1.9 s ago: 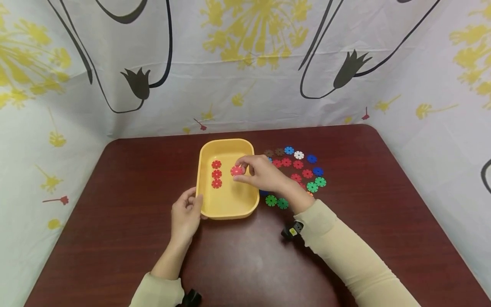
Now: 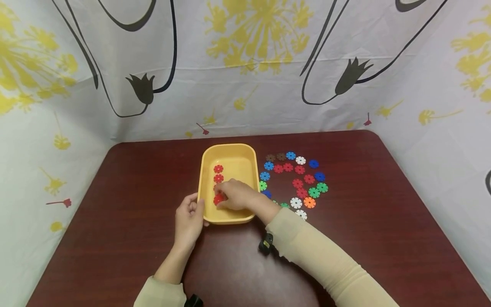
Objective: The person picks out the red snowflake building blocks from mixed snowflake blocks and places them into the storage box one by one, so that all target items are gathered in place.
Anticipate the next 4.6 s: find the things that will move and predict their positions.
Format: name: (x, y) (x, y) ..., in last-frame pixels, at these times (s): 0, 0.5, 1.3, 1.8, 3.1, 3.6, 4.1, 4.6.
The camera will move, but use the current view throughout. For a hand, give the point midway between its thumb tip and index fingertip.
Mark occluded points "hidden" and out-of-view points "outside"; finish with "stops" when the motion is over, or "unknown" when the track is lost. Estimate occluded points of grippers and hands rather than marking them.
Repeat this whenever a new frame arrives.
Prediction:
red snowflake block: (298, 183) (298, 183) (298, 183) hidden (296, 185) (287, 184) stops
right hand: (221, 203) (218, 196) (236, 180) (256, 172) (294, 176) (289, 180) (290, 184) (291, 185)

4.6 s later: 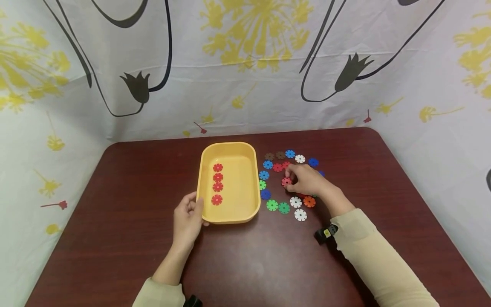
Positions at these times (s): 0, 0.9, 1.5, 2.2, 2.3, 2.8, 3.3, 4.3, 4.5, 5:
red snowflake block: (286, 182) (282, 177) (275, 168) (249, 174) (246, 175) (234, 179) (221, 188) (219, 209) stops
right hand: (291, 184) (284, 179) (275, 170) (250, 176) (247, 178) (235, 183) (223, 192) (221, 211) (221, 203) (237, 177)

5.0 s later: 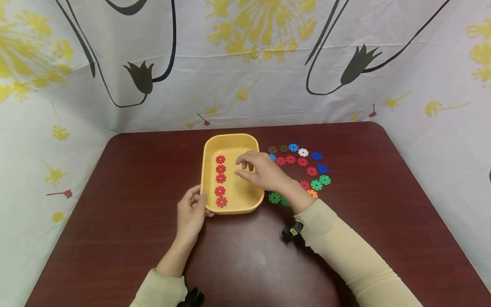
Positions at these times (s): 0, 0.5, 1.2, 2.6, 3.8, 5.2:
red snowflake block: (281, 160) hidden hidden (279, 170) (280, 172) (256, 148)
right hand: (240, 170) (258, 161) (276, 159) (280, 172) (281, 174) (257, 150)

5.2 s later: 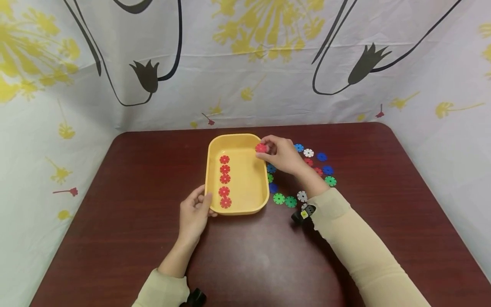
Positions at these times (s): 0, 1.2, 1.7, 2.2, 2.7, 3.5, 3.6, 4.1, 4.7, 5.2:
red snowflake block: (261, 148) (235, 147) (231, 149) (233, 157) (234, 158) stops
right hand: (262, 150) (235, 147) (233, 149) (234, 150) (238, 144) (232, 151) (232, 150) (241, 150) (264, 151) (283, 158)

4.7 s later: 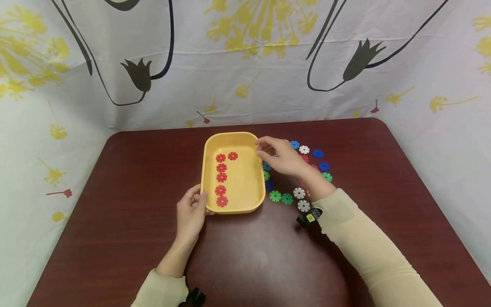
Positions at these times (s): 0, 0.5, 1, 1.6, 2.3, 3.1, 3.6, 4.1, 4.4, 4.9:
red snowflake block: (306, 183) (306, 183) (306, 183) (304, 183) (299, 177) (297, 177) (295, 175) (288, 163) (283, 157) (272, 153)
right hand: (260, 149) (279, 156) (294, 165) (305, 179) (303, 179) (302, 179) (298, 178) (289, 164) (284, 159) (273, 155)

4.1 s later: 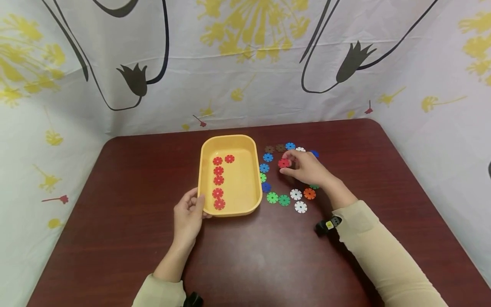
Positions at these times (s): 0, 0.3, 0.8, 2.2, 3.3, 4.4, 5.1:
red snowflake block: (285, 164) (279, 158) (268, 154) (230, 155) (227, 167) stops
right hand: (285, 166) (280, 161) (270, 156) (232, 156) (229, 167) (248, 146) (271, 144)

